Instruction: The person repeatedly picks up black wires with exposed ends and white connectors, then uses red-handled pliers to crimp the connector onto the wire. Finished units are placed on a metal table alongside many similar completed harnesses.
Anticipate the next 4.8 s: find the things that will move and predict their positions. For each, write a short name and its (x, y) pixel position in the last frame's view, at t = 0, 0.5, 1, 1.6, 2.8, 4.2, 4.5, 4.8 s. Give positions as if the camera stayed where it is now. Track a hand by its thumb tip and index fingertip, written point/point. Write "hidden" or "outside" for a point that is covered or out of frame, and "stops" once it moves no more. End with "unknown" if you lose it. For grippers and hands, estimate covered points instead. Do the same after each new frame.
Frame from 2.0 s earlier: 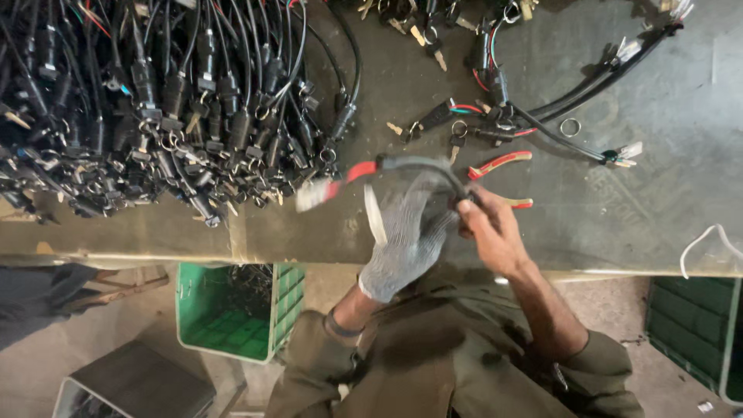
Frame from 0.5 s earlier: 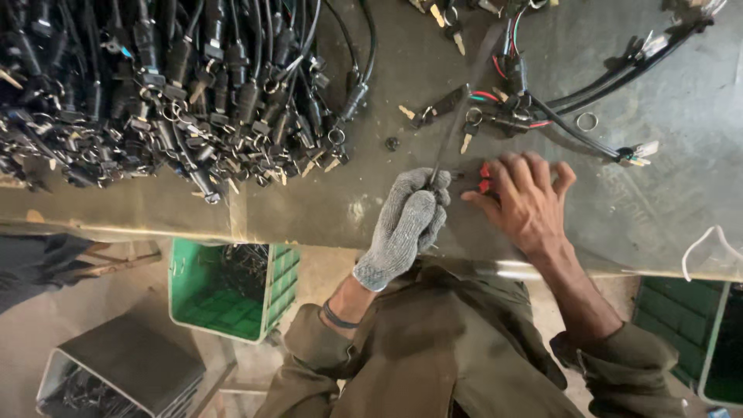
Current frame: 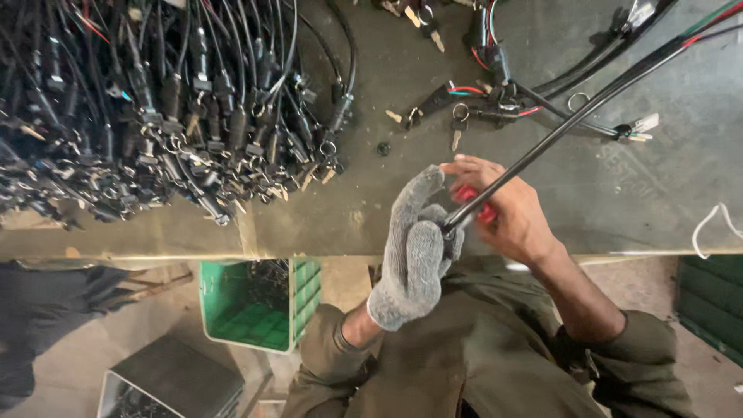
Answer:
red-handled pliers: (474, 204) (482, 216) (481, 227) (483, 225) (485, 173) stops
black ignition switch harness: (517, 170) (493, 168) (500, 165) (506, 169) hidden hidden hidden hidden
black ignition switch harness: hidden hidden hidden hidden hidden (471, 174) (366, 262) (433, 213)
left hand: (434, 220)/(437, 183) (461, 261)/(431, 182) (466, 255)/(438, 199) (451, 238)/(435, 192) (318, 134)/(233, 89) (447, 227)/(456, 213) (462, 213)/(482, 197) (394, 174)/(424, 164)
right hand: (479, 216)/(464, 194) (465, 227)/(470, 203) (472, 237)/(473, 211) (474, 236)/(488, 216) (489, 126)/(517, 96) (495, 167)/(464, 164) (424, 278)/(419, 282) (454, 227)/(456, 221)

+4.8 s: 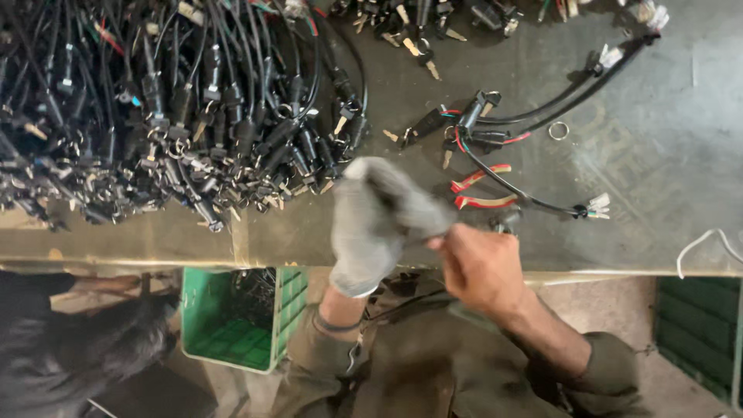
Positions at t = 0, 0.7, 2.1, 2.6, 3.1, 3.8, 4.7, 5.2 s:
red-handled pliers: (474, 192) (474, 192) (474, 192) (474, 192) (474, 192) (464, 193) (465, 222) (463, 228)
black ignition switch harness: (424, 226) (532, 268) (410, 195) (399, 212) (423, 202) (435, 160) (465, 188) (457, 184)
left hand: (388, 185)/(417, 179) (496, 289)/(502, 269) (459, 236)/(449, 205) (444, 257)/(451, 227) (449, 246)/(455, 234) (423, 217)/(431, 204) (440, 258)/(432, 199) (442, 245)/(421, 194)
right hand: (443, 242)/(445, 236) (698, 247)/(649, 264) (466, 232)/(456, 210) (445, 248)/(438, 247) (458, 247)/(440, 248) (455, 211)/(473, 180) (457, 231)/(463, 209) (454, 238)/(468, 222)

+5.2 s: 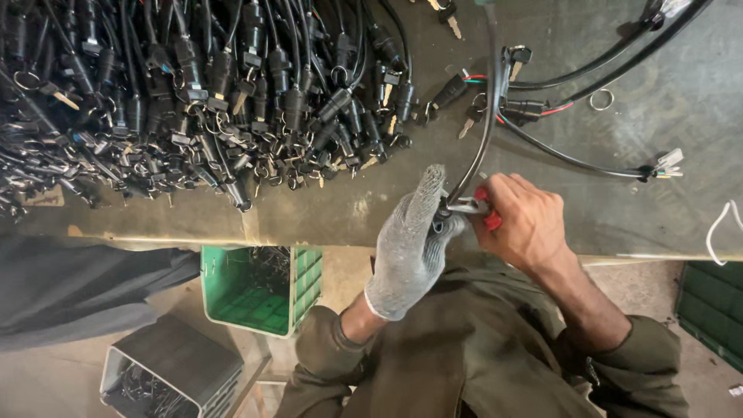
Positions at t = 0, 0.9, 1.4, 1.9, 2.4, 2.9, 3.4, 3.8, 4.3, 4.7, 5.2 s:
red-handled pliers: (482, 208) (490, 218) (476, 183) (490, 185) stops
black ignition switch harness: (477, 160) (513, 189) (356, 118) hidden hidden hidden hidden hidden hidden hidden hidden
black ignition switch harness: (532, 142) (532, 142) (532, 142) (532, 142) (532, 142) (532, 142) (539, 150) (590, 155) (543, 224) (534, 330) hidden
heap of black harnesses with keys: (200, 99) (200, 99) (200, 99) (200, 99) (187, 108) (142, 105) (164, 79) (137, 91) (125, 107) stops
left hand: (458, 225)/(437, 173) (468, 255)/(471, 195) (358, 163)/(321, 114) (432, 94)/(421, 39) (429, 103)/(406, 61) (320, 46)/(315, 19) outside outside (511, 204)/(517, 195) (503, 184)/(518, 167) (510, 207)/(508, 154)
right hand: (471, 215)/(487, 198) (470, 218)/(472, 198) (452, 202)/(476, 164) (516, 138)/(530, 136) (523, 139)/(532, 134) (524, 141)/(533, 138) (514, 139)/(522, 134) (535, 121)/(537, 115) (573, 130)/(556, 127) (499, 207)/(478, 204) (523, 198)/(532, 175)

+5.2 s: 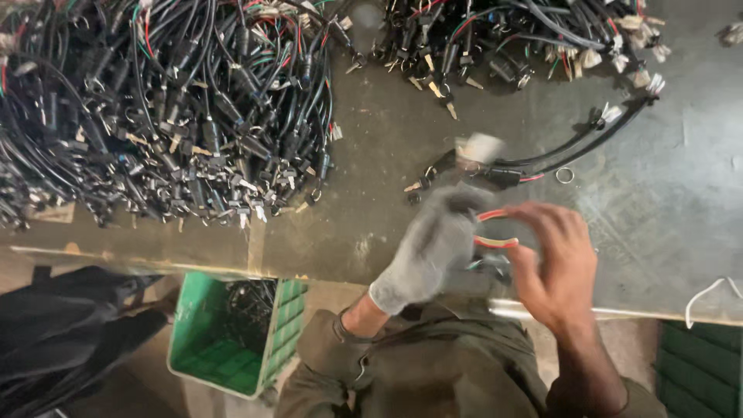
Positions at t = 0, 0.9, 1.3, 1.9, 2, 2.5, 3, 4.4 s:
black ignition switch harness: (455, 197) (448, 205) (412, 244) (425, 224) (424, 215) (444, 203) (442, 205) (539, 178)
left hand: (495, 245)/(492, 204) (445, 230)/(460, 219) (444, 266)/(439, 239) (472, 266)/(461, 239) (471, 265)/(462, 241) (469, 261)/(461, 222) (469, 275)/(485, 239) (156, 338)/(182, 301)
right hand: (505, 246)/(512, 228) (479, 256)/(468, 237) (480, 267)/(491, 234) (478, 270)/(483, 241) (476, 275)/(477, 244) (475, 272)/(471, 243) (474, 268)/(458, 261) (537, 230)/(519, 220)

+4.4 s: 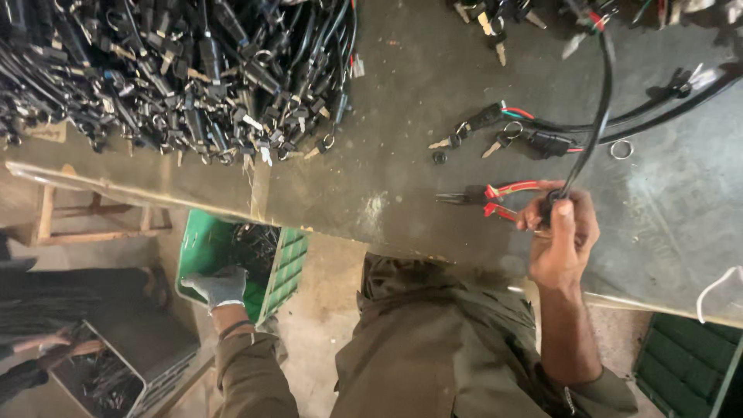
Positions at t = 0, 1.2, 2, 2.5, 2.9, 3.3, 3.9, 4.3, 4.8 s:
red-handled pliers: (495, 200) (495, 200) (495, 200) (495, 200) (493, 203) (558, 218) (485, 226) (473, 242) (481, 242)
black ignition switch harness: (586, 151) (585, 144) (575, 152) (501, 175) (473, 162) (507, 182) (510, 196) (514, 205) (492, 189)
left hand: (160, 267)/(185, 234) (226, 239)/(239, 226) (281, 337)/(278, 330) (497, 244)/(504, 199) (460, 223)/(469, 201) (453, 228)/(473, 223) (438, 220)/(453, 188) (442, 236)/(448, 200) (457, 252)/(447, 197)
right hand: (567, 206)/(547, 192) (595, 223)/(576, 196) (585, 228)/(573, 198) (537, 266)/(528, 205) (475, 228)/(512, 175) (496, 232)/(497, 222) (482, 232)/(475, 203) (472, 249)/(474, 224) (467, 247)/(484, 237)

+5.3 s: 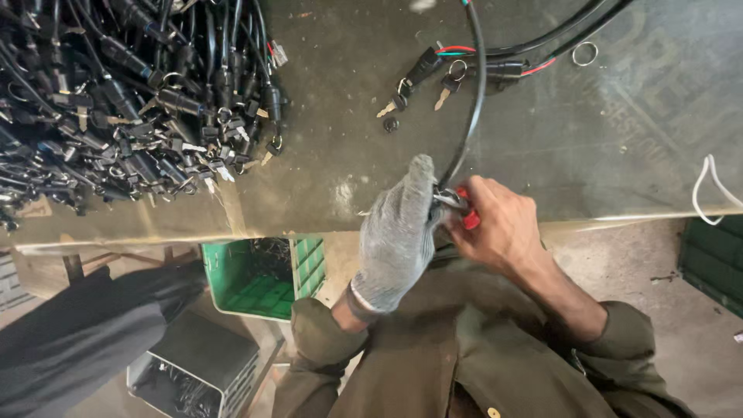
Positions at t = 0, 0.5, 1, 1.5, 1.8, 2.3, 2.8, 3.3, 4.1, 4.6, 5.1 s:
red-handled pliers: (462, 207) (462, 194) (482, 148) stops
black ignition switch harness: (467, 139) (461, 179) hidden hidden hidden hidden hidden hidden hidden hidden hidden
black ignition switch harness: (506, 51) (506, 51) (502, 53) (481, 110) (484, 143) (407, 201) (513, 263) (466, 129) (369, 180) (432, 111) (411, 208)
left hand: (439, 213)/(419, 160) (440, 215)/(429, 161) (246, 131)/(169, 90) (446, 160)/(457, 145) (455, 203)/(463, 180) (352, 146)/(399, 124) (523, 256)/(533, 234) (400, 166)/(439, 177) (450, 202)/(431, 175) (446, 188)/(445, 144) (458, 249)/(467, 222)
right hand: (449, 220)/(464, 196) (455, 201)/(456, 175) (462, 119)/(483, 72) (505, 125)/(501, 122) (484, 164)/(463, 158) (443, 206)/(442, 193) (643, 213)/(590, 228) (606, 57)/(587, 27) (472, 188)/(455, 158) (467, 182)/(455, 179) (468, 232)/(438, 205)

